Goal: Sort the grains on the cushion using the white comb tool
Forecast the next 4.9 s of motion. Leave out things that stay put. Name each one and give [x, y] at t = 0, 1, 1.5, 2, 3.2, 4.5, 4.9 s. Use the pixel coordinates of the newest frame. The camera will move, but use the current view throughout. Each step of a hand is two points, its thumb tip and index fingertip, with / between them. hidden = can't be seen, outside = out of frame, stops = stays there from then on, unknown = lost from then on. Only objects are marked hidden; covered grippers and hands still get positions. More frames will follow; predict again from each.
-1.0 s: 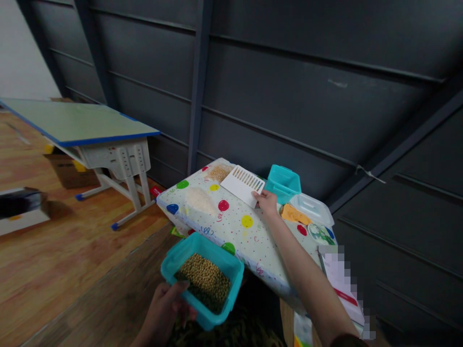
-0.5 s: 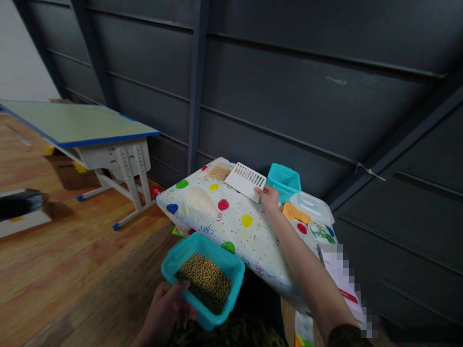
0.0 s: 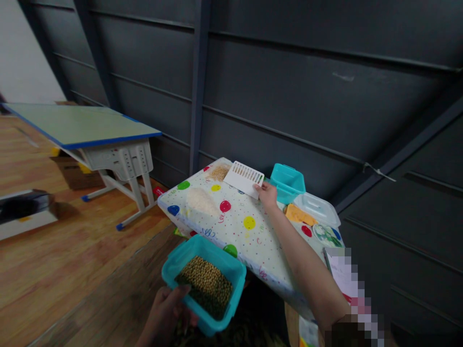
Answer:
white slotted comb tool: [244, 179] [243, 175] [245, 179] [245, 177] [247, 183] [246, 191] [259, 198]
teal container of beans: [205, 281] [206, 283] [208, 284] [206, 285] [209, 285] stops
left hand: [190, 282]/[185, 314] [196, 281]/[187, 316] [197, 282]/[185, 318] [196, 283]/[182, 317] [200, 286]/[186, 317] stops
right hand: [253, 184]/[253, 184] [254, 179]/[254, 180] [256, 183]/[257, 184] [255, 181]/[256, 183] [261, 187]/[261, 189] [260, 199]/[261, 205] [270, 205]/[273, 213]

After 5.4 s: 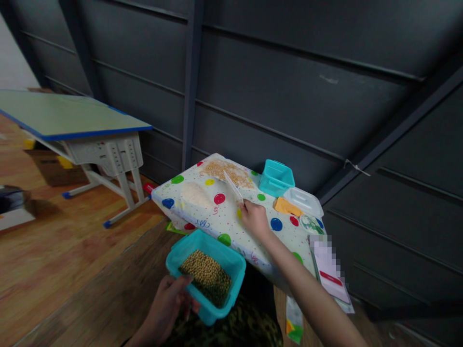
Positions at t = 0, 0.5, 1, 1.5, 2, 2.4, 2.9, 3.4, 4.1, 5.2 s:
white slotted comb tool: [234, 189] [219, 188] [229, 198] [240, 197] [246, 199] [247, 204] [252, 210] [266, 226] [244, 201] [251, 206]
left hand: [197, 274]/[180, 300] [196, 275]/[182, 303] [195, 275]/[182, 305] [196, 275]/[185, 303] [196, 274]/[187, 299] [196, 276]/[183, 304] [196, 275]/[185, 303] [196, 274]/[187, 301] [194, 272]/[189, 296] [194, 273]/[188, 297]
right hand: [242, 206]/[239, 206] [227, 203]/[227, 212] [235, 208]/[234, 213] [245, 206]/[246, 207] [251, 207]/[252, 207] [253, 214]/[252, 214] [258, 219]/[258, 221] [270, 239]/[269, 240] [247, 215]/[243, 225] [252, 218]/[249, 226]

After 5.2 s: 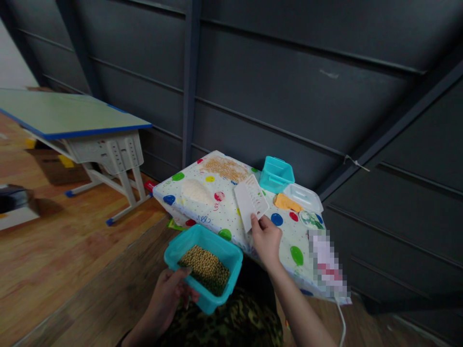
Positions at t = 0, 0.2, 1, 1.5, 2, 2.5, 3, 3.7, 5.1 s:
white slotted comb tool: [251, 201] [255, 201] [258, 202] [258, 205] [258, 205] [263, 207] [254, 207] [257, 209] [254, 230]
right hand: [252, 213]/[248, 221] [258, 213]/[254, 223] [258, 215]/[257, 229] [259, 215]/[256, 225] [259, 217]/[256, 226] [264, 219]/[263, 233] [256, 221]/[254, 233] [269, 221]/[268, 230] [272, 242]/[273, 257]

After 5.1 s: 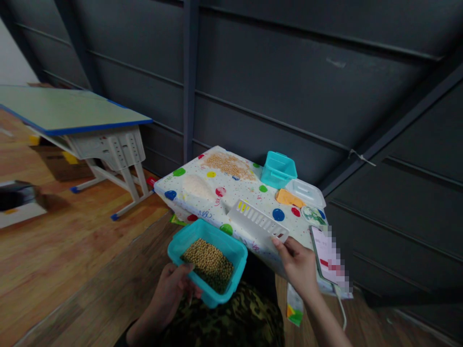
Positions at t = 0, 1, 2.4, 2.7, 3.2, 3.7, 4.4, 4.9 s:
white slotted comb tool: [256, 226] [226, 186] [208, 177] [251, 176] [264, 176] [265, 177] [254, 182] [251, 182]
teal container of beans: [208, 262] [201, 257] [200, 257] [201, 257] [200, 258] [200, 260] [207, 265] [206, 265]
left hand: [199, 263]/[188, 287] [192, 260]/[189, 282] [191, 260]/[184, 284] [191, 260]/[185, 283] [188, 259]/[184, 279] [187, 263]/[183, 283] [195, 265]/[189, 286] [193, 265]/[186, 291]
right hand: [274, 237]/[275, 251] [235, 204]/[231, 205] [212, 194]/[209, 199] [257, 191]/[257, 202] [271, 189]/[268, 194] [272, 187]/[273, 196] [265, 188]/[266, 197] [261, 188]/[262, 197]

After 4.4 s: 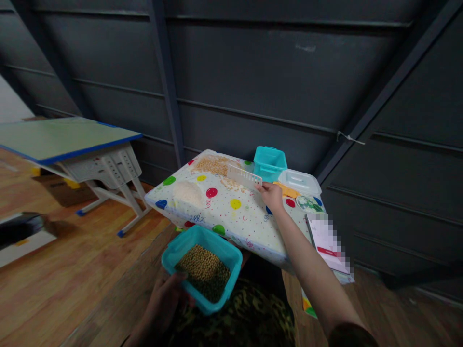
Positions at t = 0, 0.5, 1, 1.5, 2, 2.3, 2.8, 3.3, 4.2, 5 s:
white slotted comb tool: [244, 179] [240, 180] [238, 182] [235, 184] [235, 185] [234, 185] [235, 187] [238, 187] [240, 192] [244, 193]
right hand: [255, 184]/[258, 193] [251, 184]/[254, 193] [250, 185]/[256, 195] [249, 188]/[249, 193] [249, 189]/[248, 193] [247, 190]/[247, 192] [248, 191]/[248, 192] [252, 190]/[257, 198] [254, 194]/[264, 204] [258, 196]/[262, 204]

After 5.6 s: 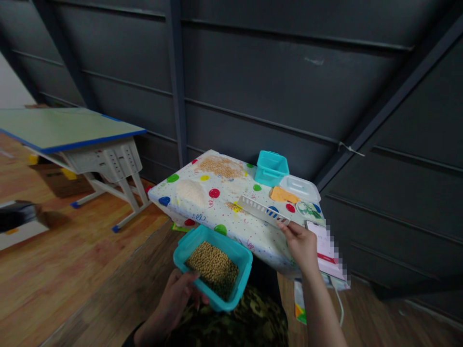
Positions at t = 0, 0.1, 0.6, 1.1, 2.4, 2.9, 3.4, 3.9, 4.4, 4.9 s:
white slotted comb tool: [262, 213] [263, 212] [256, 235] [256, 253] [253, 215] [250, 222] [241, 245] [245, 243] [245, 226] [243, 231]
teal container of beans: [213, 266] [214, 265] [218, 264] [216, 264] [212, 262] [211, 260] [210, 260] [210, 260] [208, 259] [207, 257]
left hand: [203, 270]/[198, 283] [205, 271]/[199, 284] [209, 271]/[204, 273] [207, 271]/[205, 276] [203, 267]/[199, 282] [201, 266]/[199, 284] [201, 266]/[200, 283] [201, 266]/[199, 283] [199, 266]/[196, 277] [198, 265]/[193, 280]
right hand: [279, 221]/[277, 226] [281, 222]/[279, 227] [280, 245]/[273, 241] [277, 270]/[269, 265] [271, 228]/[266, 226] [269, 232]/[265, 231] [269, 272]/[258, 264] [268, 268]/[258, 262] [262, 246]/[255, 242] [261, 253]/[253, 247]

